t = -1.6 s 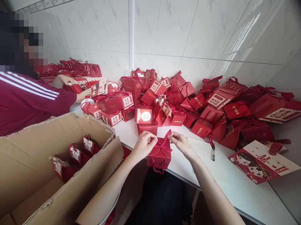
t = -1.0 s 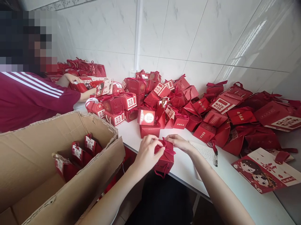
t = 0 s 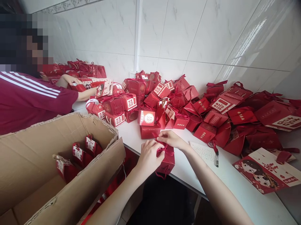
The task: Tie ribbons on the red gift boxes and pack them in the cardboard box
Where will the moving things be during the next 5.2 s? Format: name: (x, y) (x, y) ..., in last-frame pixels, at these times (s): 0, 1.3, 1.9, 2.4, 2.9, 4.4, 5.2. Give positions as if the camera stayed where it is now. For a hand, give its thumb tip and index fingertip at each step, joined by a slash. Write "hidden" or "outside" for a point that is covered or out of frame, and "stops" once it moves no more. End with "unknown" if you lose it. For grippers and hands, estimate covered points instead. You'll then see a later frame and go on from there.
left hand: (162, 151)/(164, 151) (165, 150)/(166, 148) (159, 148)/(153, 153) (158, 146)/(152, 152) (157, 146)/(151, 152) (161, 145)/(164, 147) (164, 147)/(165, 148)
right hand: (156, 139)/(159, 141) (171, 153)/(172, 157) (168, 152)/(174, 158) (172, 149)/(176, 157) (176, 150)/(178, 157) (165, 161)/(166, 170) (160, 162)/(162, 171)

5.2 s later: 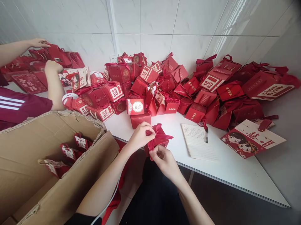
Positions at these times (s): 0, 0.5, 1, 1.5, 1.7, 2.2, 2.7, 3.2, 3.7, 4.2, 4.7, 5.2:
left hand: (154, 134)/(156, 135) (155, 134)/(156, 135) (155, 135)/(155, 136) (154, 132)/(154, 132) (150, 131)/(151, 129) (146, 130)/(147, 132) (145, 130)/(145, 133) (144, 131)/(145, 137) (145, 132)/(144, 137) (152, 132)/(154, 133) (153, 135)/(155, 136) (154, 135)/(155, 136)
right hand: (150, 150)/(154, 157) (163, 141)/(165, 149) (166, 141)/(171, 150) (169, 128)/(170, 132) (158, 125)/(161, 128) (161, 128)/(164, 133) (164, 130)/(167, 136) (166, 130)/(168, 137) (155, 148)/(148, 145) (158, 148)/(154, 147) (155, 149)/(150, 149) (154, 153)/(150, 151)

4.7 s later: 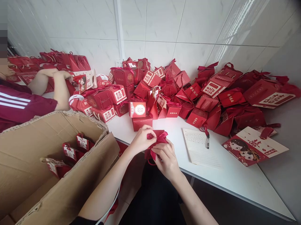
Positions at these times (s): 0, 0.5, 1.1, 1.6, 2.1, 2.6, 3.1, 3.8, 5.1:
left hand: (154, 138)/(156, 139) (155, 138)/(156, 139) (156, 137)/(156, 139) (150, 133)/(147, 137) (146, 133)/(147, 138) (148, 132)/(146, 139) (150, 132)/(147, 138) (151, 131)/(147, 138) (155, 140)/(154, 134)
right hand: (156, 152)/(151, 151) (154, 156)/(150, 153) (168, 145)/(171, 153) (160, 128)/(165, 135) (166, 133)/(168, 140) (169, 136)/(170, 134) (157, 155)/(150, 152) (166, 130)/(170, 139) (162, 157)/(166, 128)

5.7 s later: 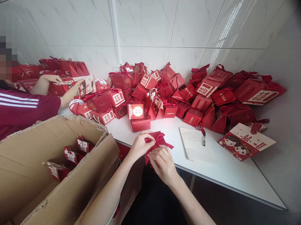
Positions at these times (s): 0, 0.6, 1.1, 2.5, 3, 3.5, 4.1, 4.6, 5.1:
red gift box with ribbon bow: (156, 146) (156, 145) (156, 148) (157, 147) (158, 147) (157, 148) (163, 143) (176, 163) (182, 172)
left hand: (153, 141)/(155, 141) (154, 140)/(156, 141) (155, 140)/(155, 141) (145, 136)/(146, 141) (146, 137)/(146, 142) (142, 136)/(141, 142) (167, 170)/(174, 172) (196, 218)/outside unknown
right hand: (151, 156)/(148, 157) (150, 158)/(146, 160) (168, 139)/(170, 146) (165, 135)/(168, 142) (166, 136)/(169, 143) (176, 139)/(175, 134) (163, 159)/(186, 127) (175, 179)/(230, 139) (181, 191)/(241, 144)

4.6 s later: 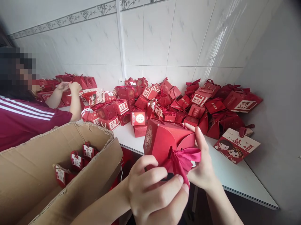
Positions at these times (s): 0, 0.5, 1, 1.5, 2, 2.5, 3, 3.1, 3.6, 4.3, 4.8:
red gift box with ribbon bow: (169, 149) (172, 153) (172, 154) (161, 137) (119, 130) (100, 145) (93, 152) (99, 156) (111, 173) (124, 171) (118, 176)
left hand: (180, 179)/(187, 191) (182, 184)/(188, 199) (178, 185)/(184, 195) (152, 123)/(150, 124) (103, 112)/(114, 128) (82, 131)/(102, 140) (84, 173)/(77, 138) (88, 179)/(84, 142) (81, 147)/(100, 137) (97, 165)/(92, 166) outside/(130, 218)
right hand: (169, 163)/(199, 128) (173, 169)/(202, 130) (172, 171)/(202, 132) (173, 119)/(159, 122) (157, 142)/(157, 143) (89, 187)/(97, 148) (132, 150)/(130, 141) (122, 158)/(126, 132) (118, 187)/(120, 138) (128, 193)/(136, 139) (117, 203)/(131, 145)

